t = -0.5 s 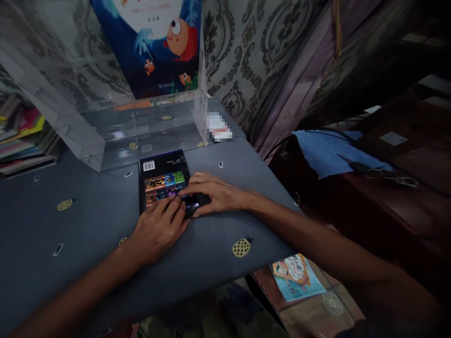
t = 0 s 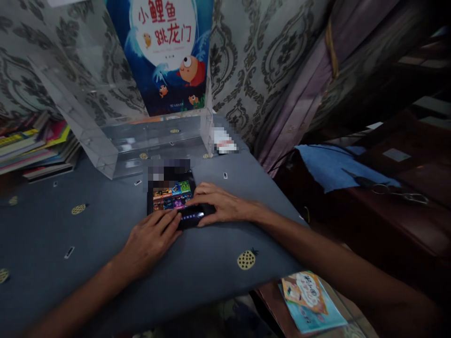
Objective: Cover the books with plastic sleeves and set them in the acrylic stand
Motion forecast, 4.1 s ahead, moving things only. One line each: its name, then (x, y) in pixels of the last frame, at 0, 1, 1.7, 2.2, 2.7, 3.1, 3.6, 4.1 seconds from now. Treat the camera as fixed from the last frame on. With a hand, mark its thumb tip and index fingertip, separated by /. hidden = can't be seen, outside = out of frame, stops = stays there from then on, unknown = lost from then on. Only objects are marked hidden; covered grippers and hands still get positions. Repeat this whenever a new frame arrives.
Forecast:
dark blue book in plastic sleeve: (173, 194) (173, 195) (175, 196) (173, 208) (172, 207) (171, 206) (171, 189) (166, 201)
left hand: (178, 229)/(182, 217) (153, 232)/(158, 207) (156, 196)/(159, 179) (155, 206)/(160, 187) (151, 196)/(149, 181) (162, 194)/(162, 183) (140, 203)/(153, 193) (148, 200)/(154, 190)
right hand: (195, 226)/(184, 208) (197, 228)/(182, 202) (198, 228)/(182, 199) (202, 250)/(183, 211) (201, 253)/(183, 214) (199, 240)/(184, 213) (203, 201)/(191, 198) (194, 228)/(185, 210)

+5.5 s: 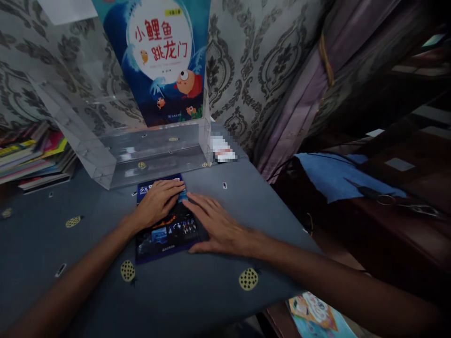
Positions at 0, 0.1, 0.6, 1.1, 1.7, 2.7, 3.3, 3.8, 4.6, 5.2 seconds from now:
left hand: (178, 196)/(187, 189) (179, 202)/(189, 195) (184, 241)/(200, 237) (165, 260)/(185, 254) (125, 277)/(145, 265) (125, 272)/(145, 262) (138, 240)/(153, 228) (141, 216)/(152, 204) (143, 205)/(138, 184) (142, 205)/(140, 186)
right hand: (188, 255)/(180, 201) (188, 254)/(182, 198) (188, 254)/(180, 198) (188, 254)/(180, 215) (177, 287)/(164, 240) (190, 298)/(175, 247) (181, 279)/(168, 235) (166, 229)/(162, 201) (169, 197)/(167, 181) (179, 202)/(174, 185)

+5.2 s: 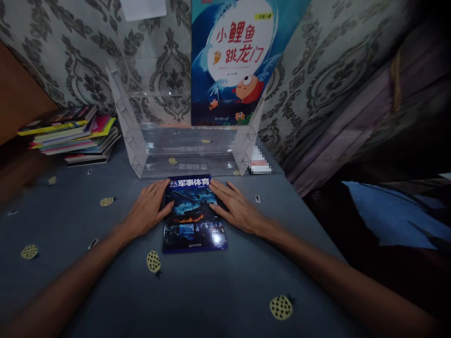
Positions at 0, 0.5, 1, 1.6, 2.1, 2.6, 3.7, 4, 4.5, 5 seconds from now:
dark blue book in plastic sleeve: (192, 211) (192, 211) (192, 212) (191, 217) (181, 231) (179, 228) (180, 229) (181, 229) (183, 223) (188, 219)
left hand: (172, 200)/(171, 180) (173, 201)/(178, 185) (195, 195)/(200, 183) (198, 201)/(207, 191) (217, 227)/(216, 216) (214, 222)/(214, 217) (215, 230)/(213, 213) (166, 286)/(194, 244) (169, 267)/(187, 241) (190, 263)/(198, 245)
right hand: (209, 205)/(204, 186) (212, 209)/(207, 190) (212, 209)/(207, 191) (216, 207)/(215, 209) (222, 199)/(215, 193) (230, 193)/(221, 191) (224, 206)/(216, 207) (224, 207)/(218, 209) (223, 201)/(217, 200) (220, 201)/(214, 195)

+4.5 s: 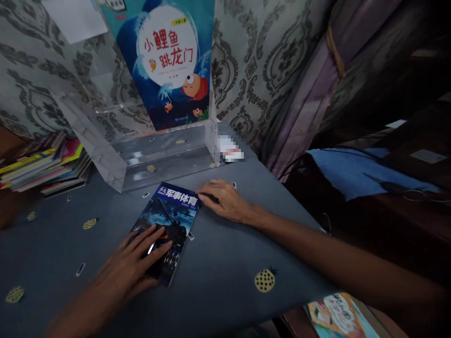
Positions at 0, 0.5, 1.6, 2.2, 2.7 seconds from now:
dark blue book in plastic sleeve: (164, 226) (169, 221) (174, 219) (172, 221) (169, 220)
left hand: (158, 272)/(171, 243) (176, 262)/(183, 243) (165, 232)/(170, 218) (166, 214)/(161, 200) unknown
right hand: (198, 196)/(194, 196) (197, 196)/(192, 192) (179, 268)/(180, 207) (183, 233)/(190, 189) (184, 236)/(190, 189)

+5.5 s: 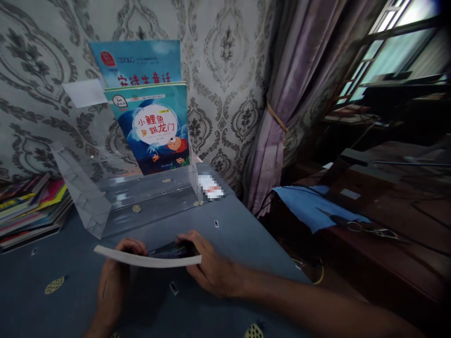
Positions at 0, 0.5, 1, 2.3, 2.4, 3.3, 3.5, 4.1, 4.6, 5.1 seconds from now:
dark blue book in plastic sleeve: (151, 253) (146, 255) (151, 233) (155, 149) (156, 149) (165, 162) stops
left hand: (126, 247)/(136, 255) (105, 256)/(130, 250) unknown
right hand: (186, 259)/(174, 240) (183, 253)/(173, 241) (180, 231)/(170, 225) (179, 150)/(174, 147) (178, 151)/(175, 148) (188, 160)/(185, 146) (190, 162)/(190, 148) (191, 164)/(191, 161) (192, 165)/(191, 162) (197, 164)/(191, 163)

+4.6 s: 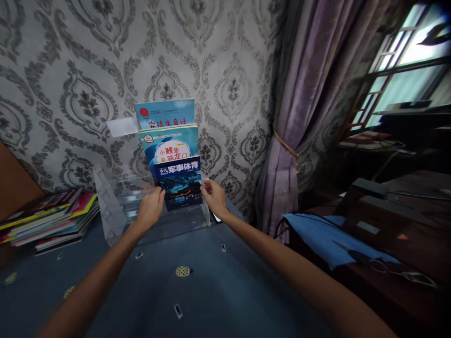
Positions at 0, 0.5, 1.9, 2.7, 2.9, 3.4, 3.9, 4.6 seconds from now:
right hand: (202, 187)/(201, 184) (206, 187)/(200, 185) (203, 177)/(201, 185) (203, 180)/(200, 187) (203, 181)/(201, 189) (201, 174)/(204, 185) (203, 178)/(202, 185) (206, 182)/(202, 186)

